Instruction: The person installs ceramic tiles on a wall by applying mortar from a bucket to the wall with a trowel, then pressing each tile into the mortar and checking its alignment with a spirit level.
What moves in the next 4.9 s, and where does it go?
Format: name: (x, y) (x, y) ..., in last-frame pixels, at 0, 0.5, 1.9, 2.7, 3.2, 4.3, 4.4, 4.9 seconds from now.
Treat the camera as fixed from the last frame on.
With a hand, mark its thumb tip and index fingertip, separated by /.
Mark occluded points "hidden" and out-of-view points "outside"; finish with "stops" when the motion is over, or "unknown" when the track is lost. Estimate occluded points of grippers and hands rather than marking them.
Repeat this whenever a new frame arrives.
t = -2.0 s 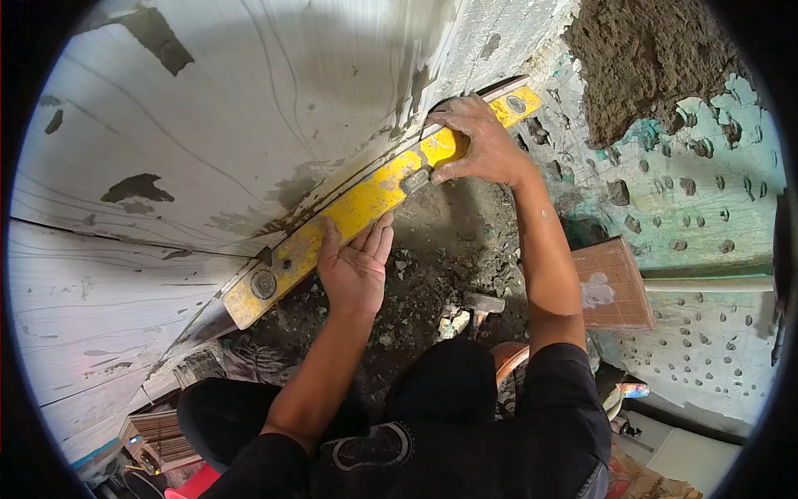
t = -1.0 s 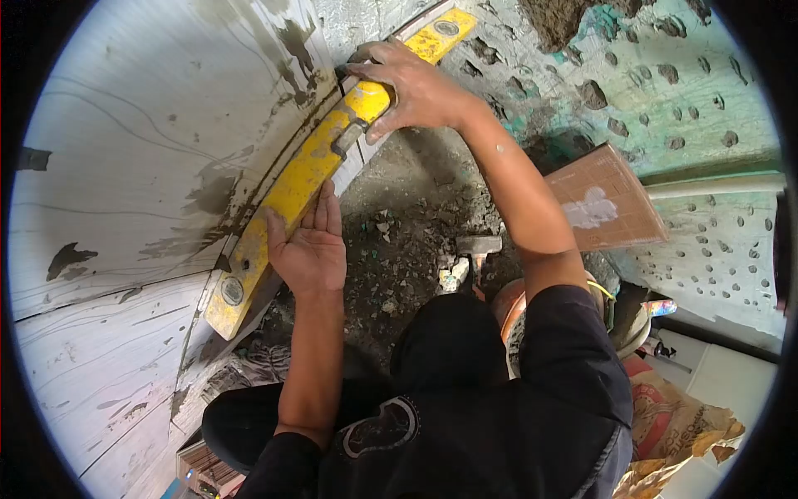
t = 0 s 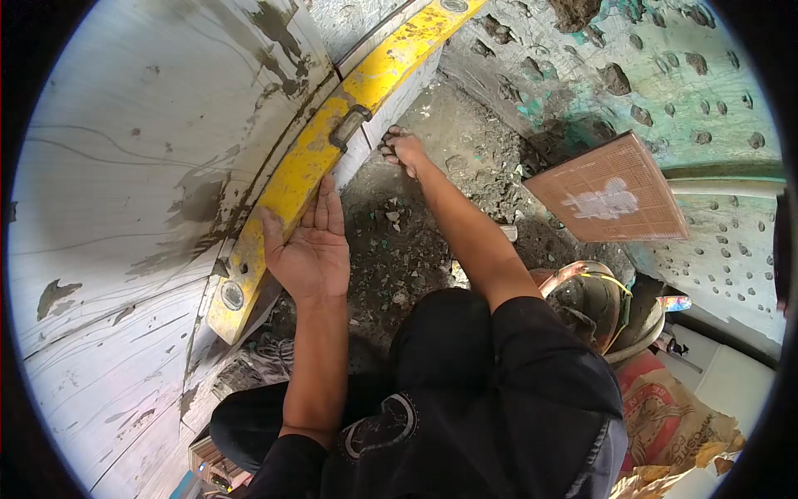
left hand: (259, 209)/(294, 178) (260, 209)/(295, 177) (270, 208)/(298, 178) (290, 173)/(327, 147) (293, 168)/(317, 137) stops
right hand: (388, 141)/(387, 130) (403, 128)/(414, 110) (432, 32)/(428, 26) (437, 33)/(430, 24) (436, 69)/(421, 75) (362, 180)/(362, 177) (356, 170)/(358, 172) (390, 146)/(390, 144)

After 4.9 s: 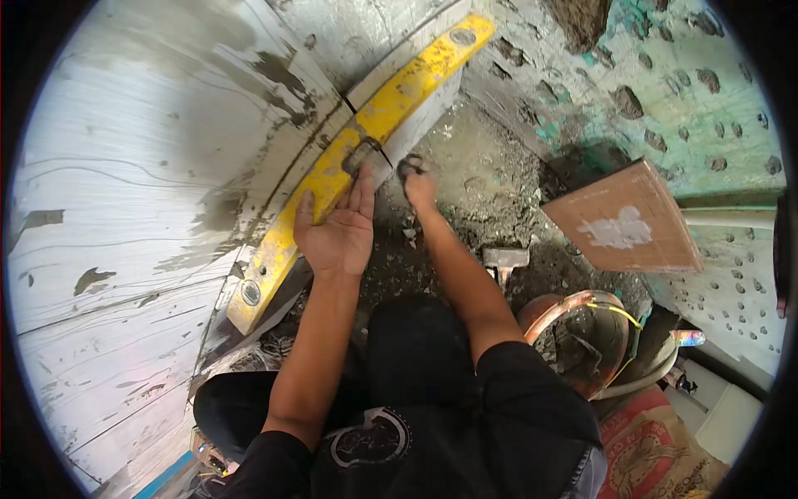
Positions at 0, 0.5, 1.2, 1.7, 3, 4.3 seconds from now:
mortar-covered trowel: (550, 367) (550, 367) (550, 367) (557, 366) (567, 363) (565, 442)
right hand: (410, 165)/(410, 163) (365, 95)/(357, 78) (619, 350)/(623, 347) (563, 383)/(567, 381) (565, 382)/(578, 368) (565, 458)/(577, 450)

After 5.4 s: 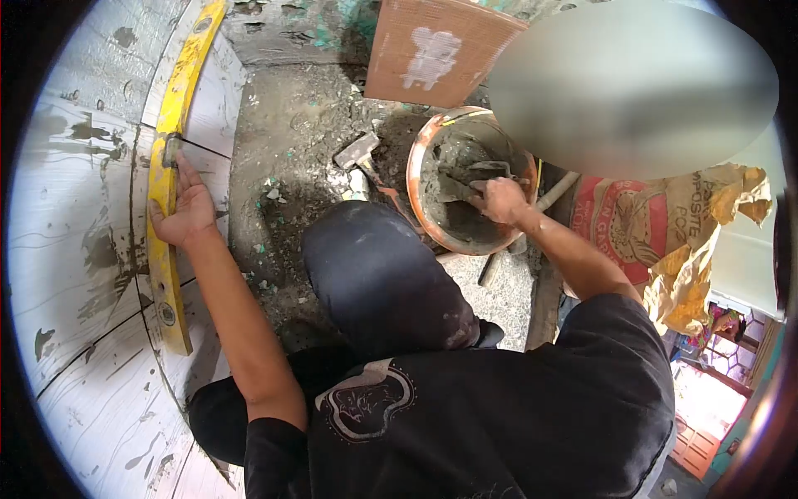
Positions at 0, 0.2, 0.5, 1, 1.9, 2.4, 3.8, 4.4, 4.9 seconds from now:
yellow spirit level: (163, 168) (163, 170) (162, 173) (157, 182) (156, 186) (156, 188) (155, 183) stops
mortar-covered trowel: (464, 192) (456, 189) (462, 178) (415, 95) (107, 70) (105, 67) (110, 66) (107, 69) (101, 70)
right hand: (475, 199)/(478, 189) (467, 197)/(472, 184) (481, 184)/(487, 172) (452, 117)/(446, 115) (123, 43)/(130, 40) (102, 38)/(104, 42) (117, 31)/(120, 20) (112, 32)/(119, 20) (110, 44)/(116, 29)

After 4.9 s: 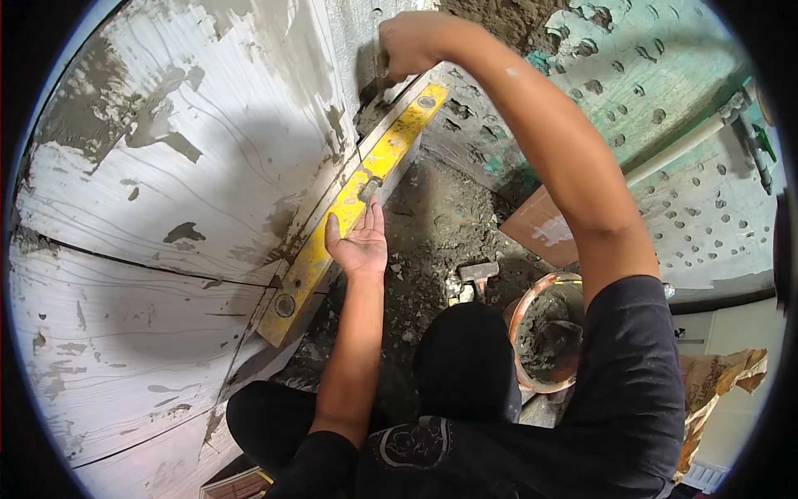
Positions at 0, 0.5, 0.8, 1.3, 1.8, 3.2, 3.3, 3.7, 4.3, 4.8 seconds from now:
mortar-covered trowel: (378, 85) (485, 107) (603, 292) (546, 310) (551, 324) (405, 63) (401, 59) (408, 58) stops
right hand: (401, 74)/(404, 63) (528, 130)/(514, 116) (620, 315)/(620, 293) (547, 324)/(550, 321) (557, 343)/(565, 332) (431, 39)/(428, 29) (429, 33)/(427, 22) (438, 30)/(430, 21) (443, 33)/(439, 23) (437, 39)/(432, 29)

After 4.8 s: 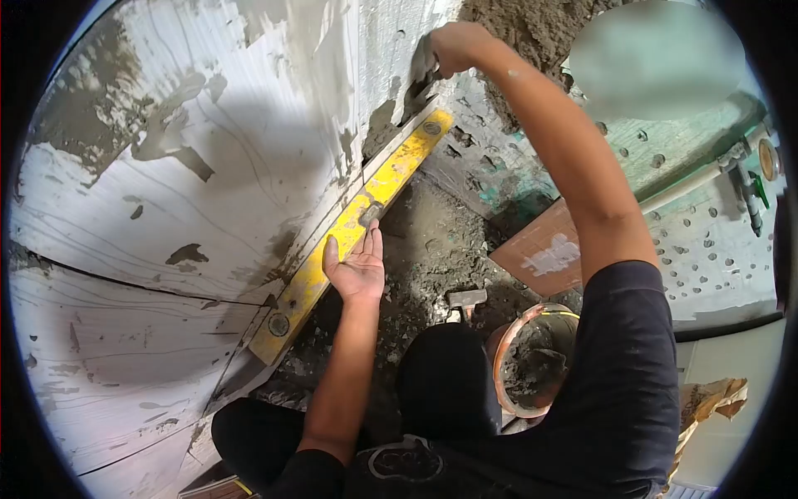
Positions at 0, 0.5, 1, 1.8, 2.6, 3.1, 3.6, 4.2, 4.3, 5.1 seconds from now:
mortar-covered trowel: (424, 81) (455, 84) (584, 289) (532, 351) (537, 359) (545, 250) (414, 102) (419, 89) (418, 86) (427, 84)
right hand: (454, 68)/(450, 57) (490, 86)/(497, 80) (597, 315)/(589, 301) (529, 367)/(535, 357) (547, 380)/(550, 368) (565, 287)/(563, 266) (437, 96)/(442, 87) (441, 68)/(449, 60) (446, 63)/(442, 54) (452, 68)/(451, 57)

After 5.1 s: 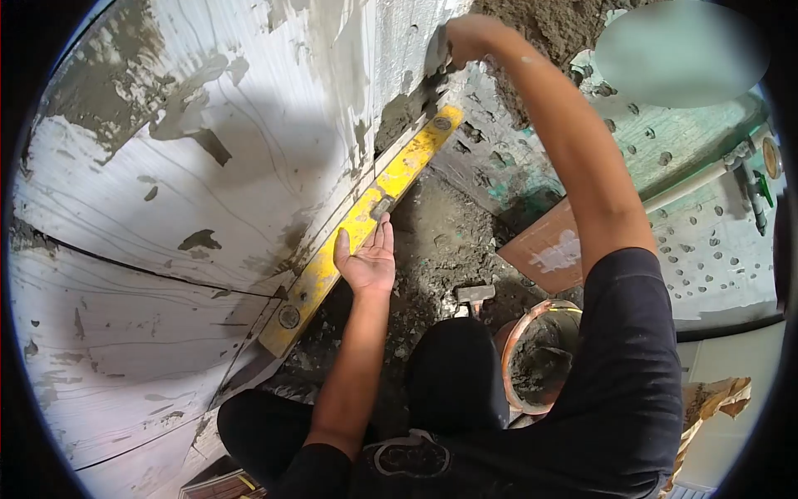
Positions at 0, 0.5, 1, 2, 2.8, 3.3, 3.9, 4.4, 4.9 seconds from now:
mortar-covered trowel: (439, 79) (464, 77) (473, 111) (474, 107) (480, 127) (473, 105) (439, 126) (422, 145) (406, 162)
right hand: (464, 64)/(463, 53) (496, 86)/(496, 72) (506, 118)/(506, 102) (505, 117)/(497, 121) (506, 136)/(492, 141) (501, 121)/(487, 127) (454, 134)/(444, 152) (442, 156)/(429, 166) (413, 210)/(420, 179)

